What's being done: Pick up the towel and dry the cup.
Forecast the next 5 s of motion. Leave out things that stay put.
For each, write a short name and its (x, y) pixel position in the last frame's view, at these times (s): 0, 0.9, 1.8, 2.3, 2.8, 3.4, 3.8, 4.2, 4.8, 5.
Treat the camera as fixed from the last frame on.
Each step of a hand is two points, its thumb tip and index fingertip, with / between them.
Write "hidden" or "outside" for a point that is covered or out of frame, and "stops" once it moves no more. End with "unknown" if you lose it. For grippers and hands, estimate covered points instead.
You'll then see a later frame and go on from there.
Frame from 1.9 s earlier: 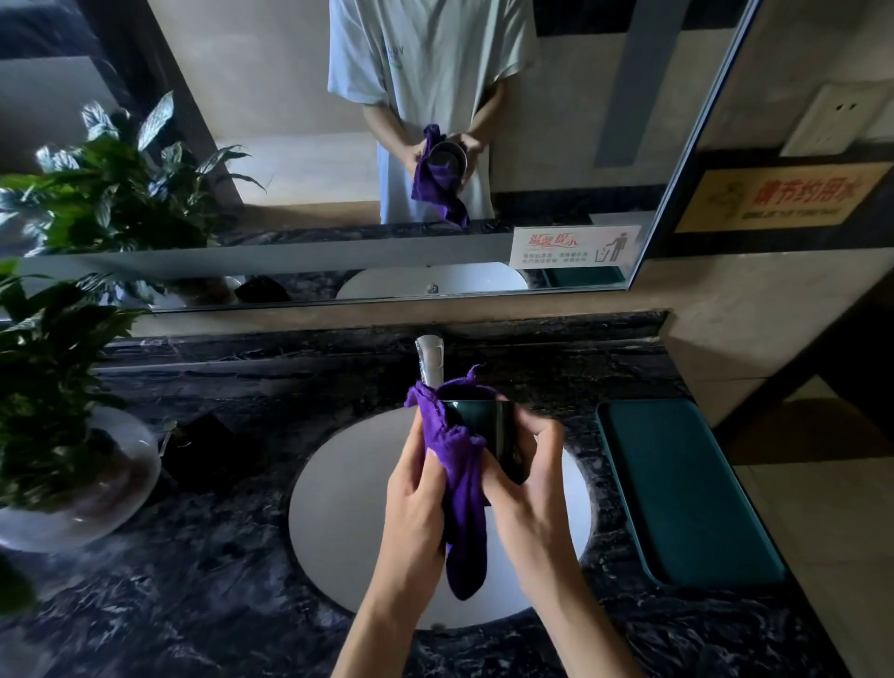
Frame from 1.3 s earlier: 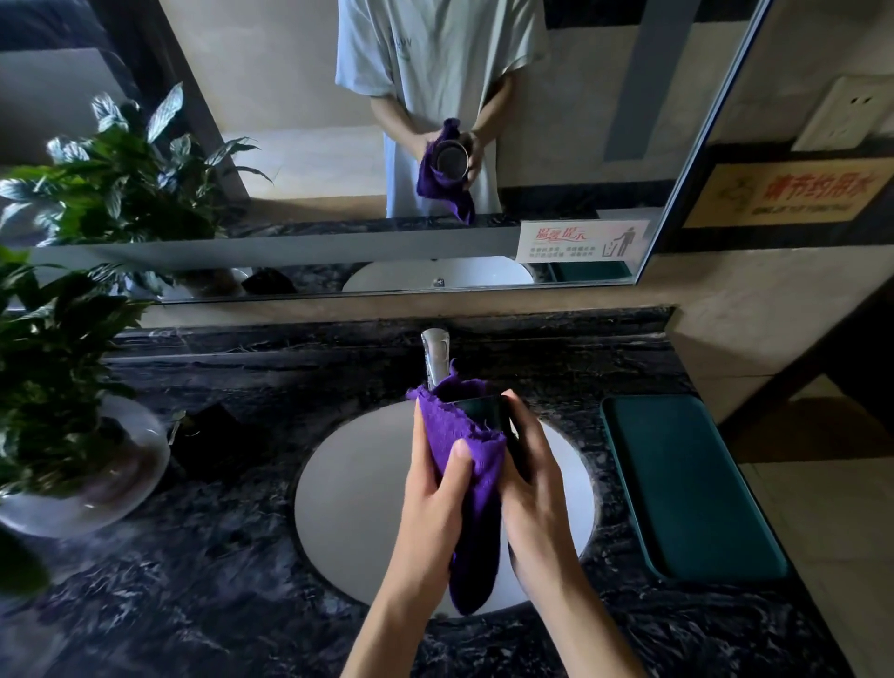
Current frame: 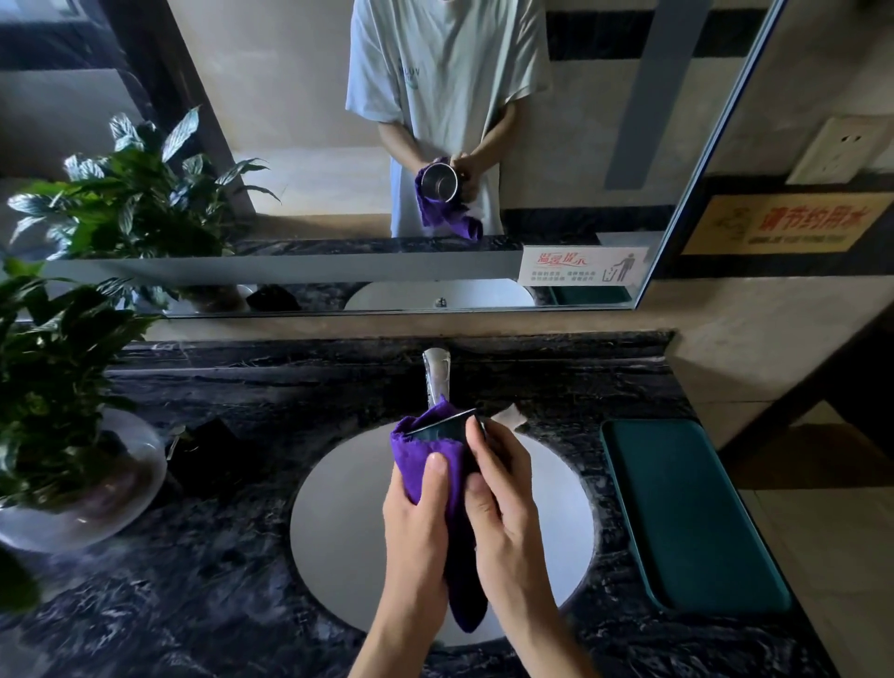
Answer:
purple towel: (444, 482) (449, 484) (450, 490) (492, 500) (482, 498) (472, 523) (456, 524) (472, 521) (483, 532) (465, 537)
dark green cup: (453, 445) (475, 448) (496, 494) (519, 487) (517, 493) (496, 488) (494, 490) (501, 500) (524, 511) (506, 497)
left hand: (446, 444)/(455, 449) (481, 459)/(466, 429) (493, 487)/(486, 449) (496, 476)/(489, 473) (526, 504)/(495, 480) (470, 459)/(461, 494) (451, 431)/(437, 490) (486, 470)/(470, 501) (513, 502)/(497, 517) (473, 457)/(457, 500)
right hand: (469, 474)/(469, 420) (469, 469)/(487, 423) (523, 458)/(487, 459) (532, 453)/(516, 479) (531, 455)/(523, 488) (507, 459)/(499, 464) (476, 501)/(490, 446) (514, 449)/(492, 467) (533, 446)/(500, 504) (496, 498)/(491, 456)

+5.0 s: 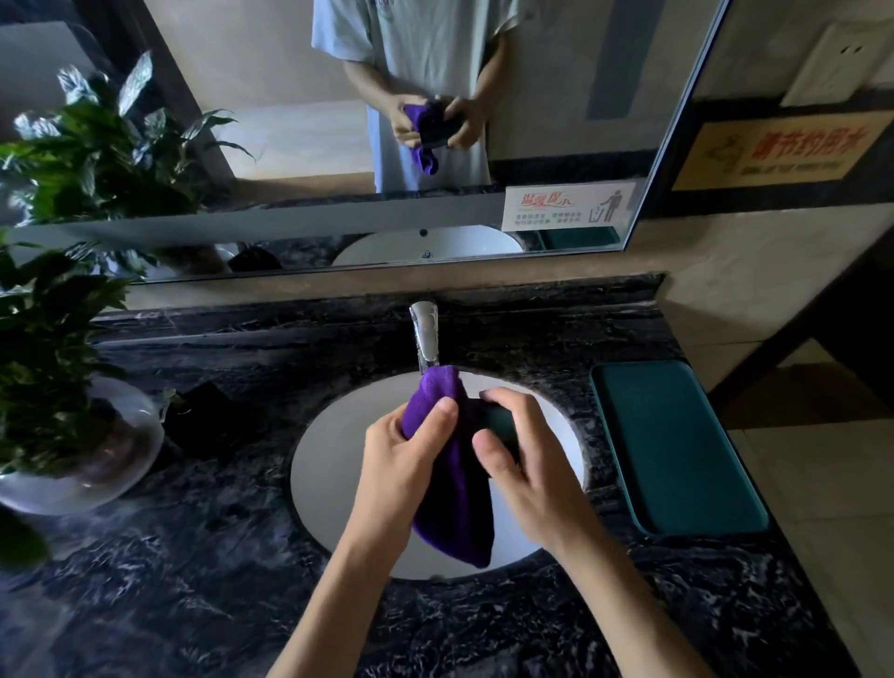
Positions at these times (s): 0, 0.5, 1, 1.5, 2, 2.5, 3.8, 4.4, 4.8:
purple towel: (450, 472) (465, 477) (483, 481) (475, 483) (477, 495) (455, 524) (467, 519) (416, 415) (424, 435)
dark green cup: (489, 433) (500, 438) (516, 454) (508, 444) (508, 456) (504, 469) (516, 484) (492, 440) (486, 428)
left hand: (455, 397)/(441, 439) (490, 435)/(487, 449) (507, 491)/(528, 473) (499, 496)/(517, 480) (504, 506)/(502, 490) (483, 494)/(496, 481) (499, 519)/(502, 494) (432, 408)/(420, 383) (374, 408)/(462, 389)
right hand: (477, 434)/(474, 396) (514, 396)/(485, 392) (518, 389)/(498, 439) (512, 395)/(492, 423) (518, 414)/(497, 426) (490, 459)/(482, 426) (500, 449)/(481, 450) (517, 413)/(484, 399) (515, 409)/(472, 401)

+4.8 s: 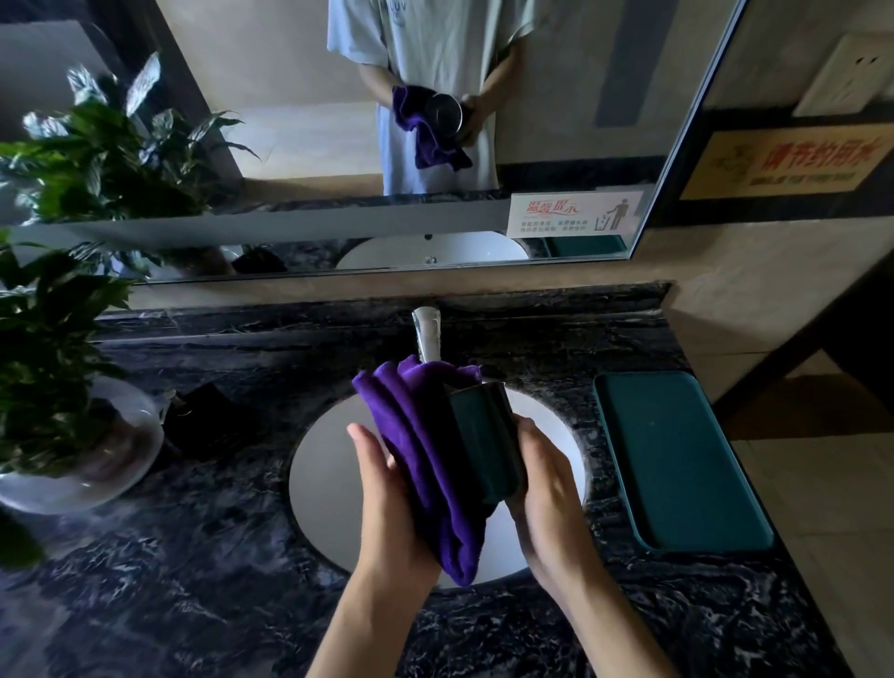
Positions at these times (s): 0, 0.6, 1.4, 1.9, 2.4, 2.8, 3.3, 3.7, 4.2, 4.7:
purple towel: (423, 447) (423, 455) (433, 449) (434, 479) (440, 487) (447, 506) (443, 499) (444, 523) (462, 520) (479, 445)
dark green cup: (486, 440) (467, 424) (472, 440) (470, 463) (468, 450) (453, 435) (448, 431) (437, 439) (424, 446) (444, 399)
left hand: (373, 418)/(462, 400) (392, 418)/(478, 425) (461, 426)/(424, 381) (455, 435)/(449, 412) (445, 428)/(445, 407) (429, 420)/(442, 409) (440, 428)/(427, 406) (430, 436)/(446, 416) (421, 454)/(466, 437) (408, 406)/(393, 365)
right hand: (516, 422)/(473, 412) (459, 434)/(473, 409) (449, 438)/(467, 405) (499, 437)/(471, 437) (501, 427)/(476, 447) (481, 429)/(466, 422) (470, 427)/(462, 429) (495, 415)/(483, 403) (454, 446)/(424, 444) (466, 413)/(481, 351)

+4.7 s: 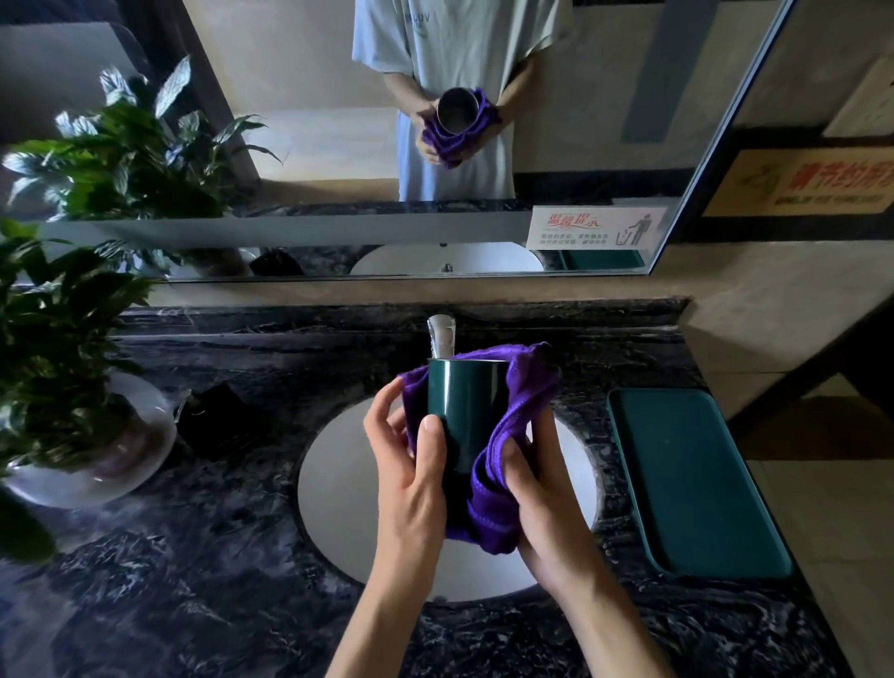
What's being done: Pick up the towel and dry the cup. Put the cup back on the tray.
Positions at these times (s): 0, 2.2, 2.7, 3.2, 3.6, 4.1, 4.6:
purple towel: (500, 461) hidden (569, 612) (584, 631) (597, 660) stops
dark green cup: (465, 412) hidden (449, 485) (454, 511) (475, 512) (488, 508) (561, 497)

